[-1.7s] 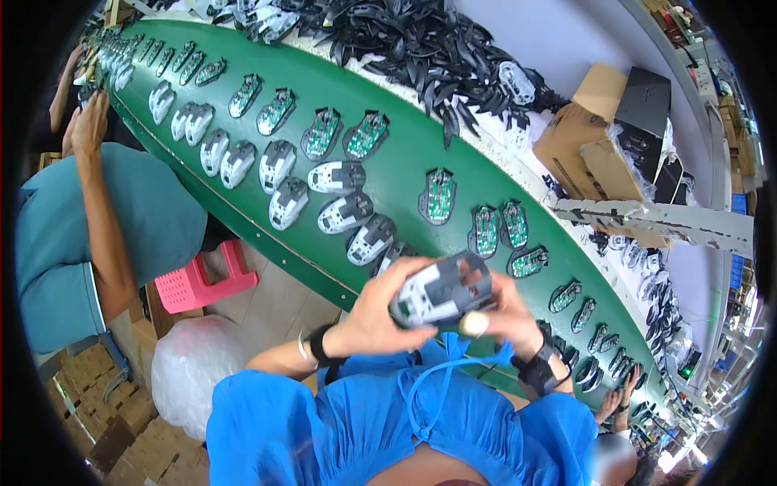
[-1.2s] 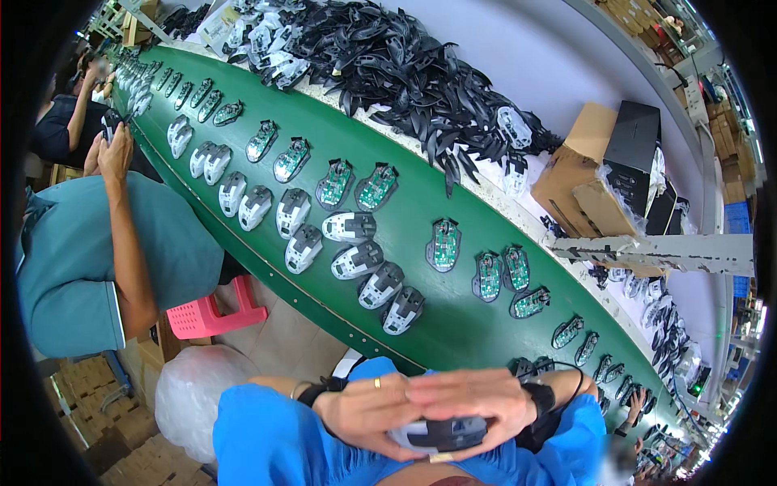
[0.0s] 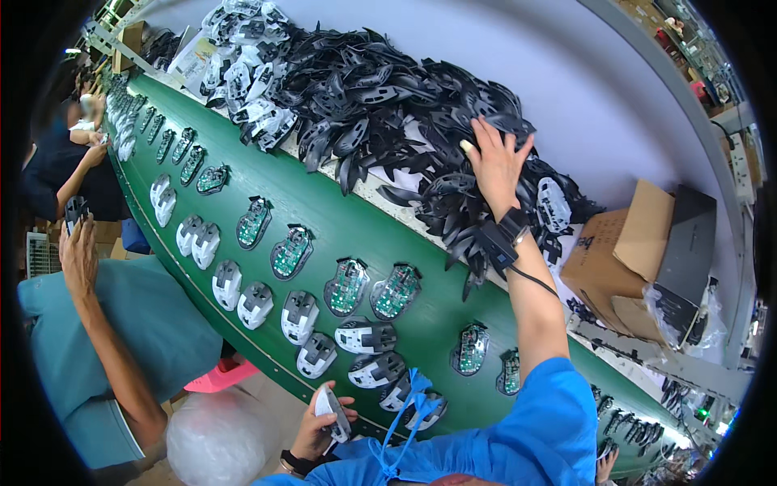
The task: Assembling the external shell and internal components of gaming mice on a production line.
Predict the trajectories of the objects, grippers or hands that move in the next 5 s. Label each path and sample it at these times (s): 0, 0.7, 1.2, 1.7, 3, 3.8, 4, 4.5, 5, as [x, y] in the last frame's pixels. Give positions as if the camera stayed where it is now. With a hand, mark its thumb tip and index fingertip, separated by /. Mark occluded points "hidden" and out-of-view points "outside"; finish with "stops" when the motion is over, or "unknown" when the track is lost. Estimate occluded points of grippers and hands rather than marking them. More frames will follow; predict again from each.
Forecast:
grey and black mouse shell: [331, 413] [373, 409] [436, 471] [437, 480] [418, 470] [407, 477] [435, 459] [493, 439] [495, 445]
black curved side panel: hidden [527, 276] [481, 441] [472, 454] outside [397, 480] [421, 459] hidden hidden
left hand: [334, 416]/[332, 384] [371, 427]/[395, 374] outside/[459, 450] outside/[450, 462] outside/[427, 442] outside/[397, 470] [417, 473]/[435, 438] [431, 435]/[452, 410] [415, 432]/[428, 399]
right hand: [468, 147]/[475, 122] [538, 273]/[533, 254] [490, 448]/[477, 455] [478, 470]/[491, 457] outside/[434, 450] outside/[409, 466] [425, 476]/[444, 448] [483, 448]/[512, 436] [481, 288]/[489, 283]

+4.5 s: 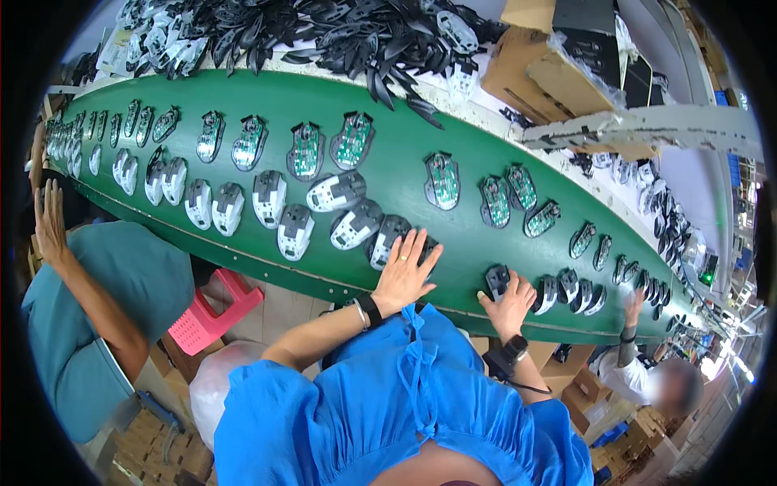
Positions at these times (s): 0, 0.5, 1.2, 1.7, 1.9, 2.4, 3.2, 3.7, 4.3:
grey and black mouse shell: [426, 252] [417, 259] [361, 229] [360, 236] [382, 252] [439, 283] [441, 275] stops
grey and black mouse shell: [387, 241] [387, 241] [387, 241] [387, 241] [387, 241] [387, 241] [382, 239] [372, 246] [387, 277]
black curved side panel: [425, 111] [423, 101] [447, 92] [412, 223] [449, 209] [477, 221] [446, 225] [399, 253] [400, 278]
left hand: [431, 285]/[441, 246] [414, 286]/[413, 240] [346, 213]/[347, 202] [388, 247]/[359, 210] [402, 258]/[383, 215] [458, 303]/[436, 255] [393, 257]/[373, 230] [381, 231]/[368, 219] [388, 276]/[376, 246]
right hand: [490, 295]/[514, 272] [428, 120]/[435, 115] [451, 108]/[457, 108] [428, 225]/[425, 222] [467, 207]/[451, 199] [488, 221]/[472, 211] [452, 227]/[456, 224] [405, 257]/[409, 256] [390, 293]/[387, 276]

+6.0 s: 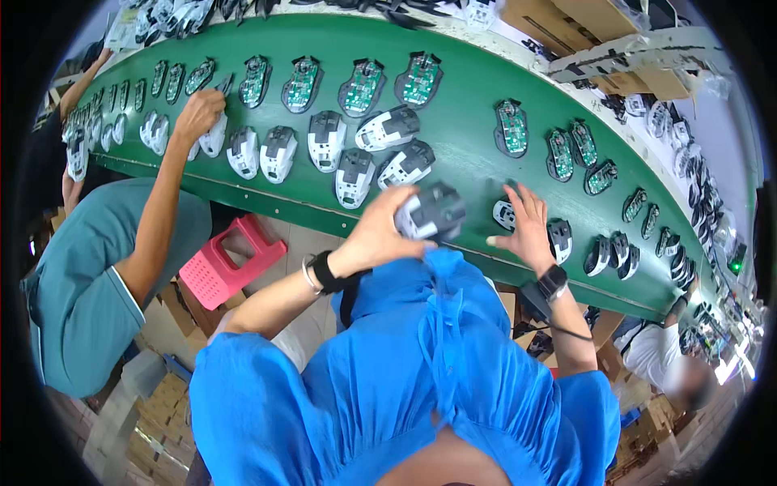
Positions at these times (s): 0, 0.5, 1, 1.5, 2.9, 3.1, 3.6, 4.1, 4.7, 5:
grey and black mouse shell: [429, 213] [411, 184] [413, 151] [463, 176] hidden hidden hidden hidden hidden hidden
grey and black mouse shell: [406, 164] [406, 164] [406, 164] [406, 164] [397, 133] [394, 129] [365, 127] [360, 120] [350, 126] [355, 130]
black curved side panel: hidden hidden hidden hidden [439, 146] [419, 136] [399, 135] [403, 133] [383, 120] [390, 124]
left hand: [426, 250]/[422, 199] [421, 225]/[411, 160] [445, 197]/[404, 135] [476, 207]/[448, 167] [392, 125]/[382, 120] [389, 117]/[384, 115] [366, 113]/[363, 114] [351, 103]/[348, 99] [349, 113]/[351, 107] [383, 171]/[360, 122]
right hand: [494, 243]/[502, 194] [442, 228]/[426, 152] [450, 143]/[435, 130] [471, 190]/[468, 155] [449, 146]/[455, 139] [421, 145]/[430, 142] [395, 149]/[401, 142] [390, 143]/[402, 112] [371, 125]/[369, 122] [379, 142]/[375, 132]

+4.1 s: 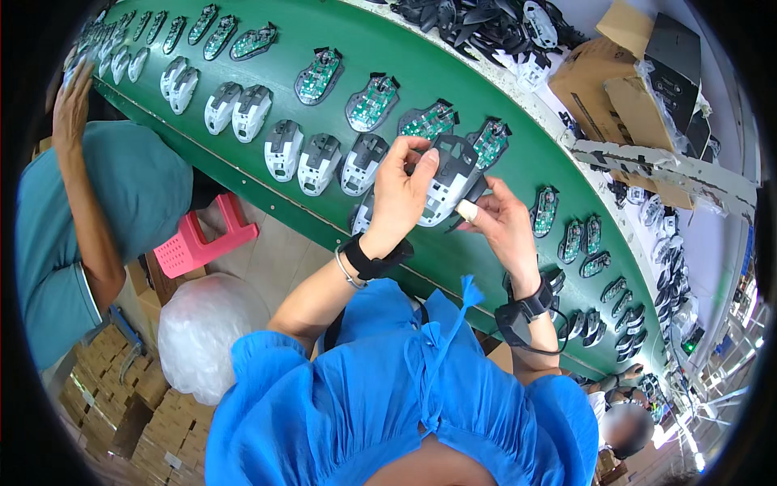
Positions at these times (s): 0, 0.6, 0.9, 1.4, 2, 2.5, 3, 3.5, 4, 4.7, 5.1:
grey and black mouse shell: [446, 180] [438, 187] [447, 198] [467, 194] [443, 344] [420, 182] [474, 257] stops
grey and black mouse shell: [411, 173] [411, 173] [411, 173] [411, 173] [411, 173] [411, 173] [411, 173] [381, 181] [393, 170] [364, 127] [388, 116]
grey and black mouse shell: [363, 215] [363, 215] [363, 215] [363, 215] [363, 215] [375, 220] [391, 227] [393, 239] [398, 235] [410, 227] [410, 227]
black curved side panel: [470, 199] [462, 185] [473, 196] [490, 191] hidden hidden hidden hidden hidden hidden hidden
black curved side panel: hidden hidden hidden hidden hidden hidden hidden hidden hidden [483, 39] [444, 112]
left hand: [437, 156]/[431, 148] [433, 166]/[428, 155] [452, 235]/[438, 177] [462, 237]/[459, 181] [421, 361]/[449, 289] [401, 163]/[431, 162] [389, 260]/[390, 222] [395, 253]/[403, 221] [416, 223]/[393, 142] [372, 123]/[389, 129] [384, 102]/[397, 112]
right hand: [459, 207]/[471, 177] [454, 189]/[448, 182] [462, 211]/[457, 199] [470, 217]/[472, 198] [437, 367]/[452, 296] [433, 227]/[413, 183] [486, 265]/[479, 246] [417, 203]/[397, 169] [422, 209]/[401, 168] [492, 50]/[499, 49] [453, 123]/[452, 119]

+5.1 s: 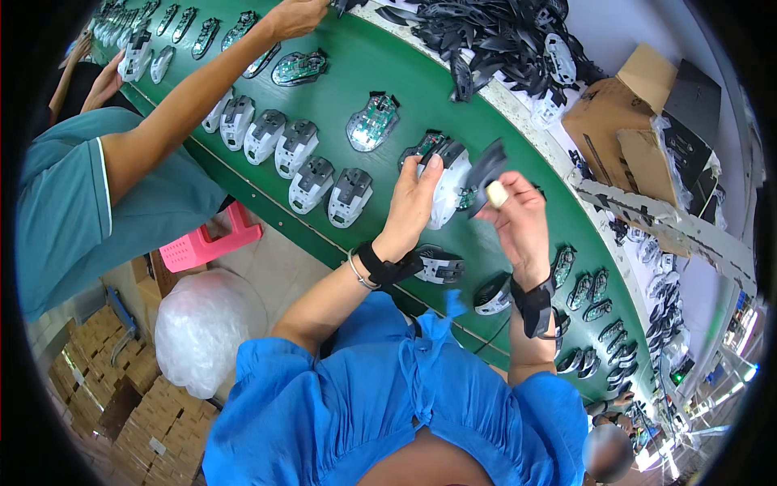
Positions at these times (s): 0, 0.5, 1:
black curved side panel: [486, 174] [462, 192] [468, 197]
left hand: [433, 157]/[439, 161] [439, 171]/[430, 167] [449, 231]/[437, 171]
right hand: [493, 186]/[492, 181] [463, 208]/[467, 205] [458, 217]/[461, 212]

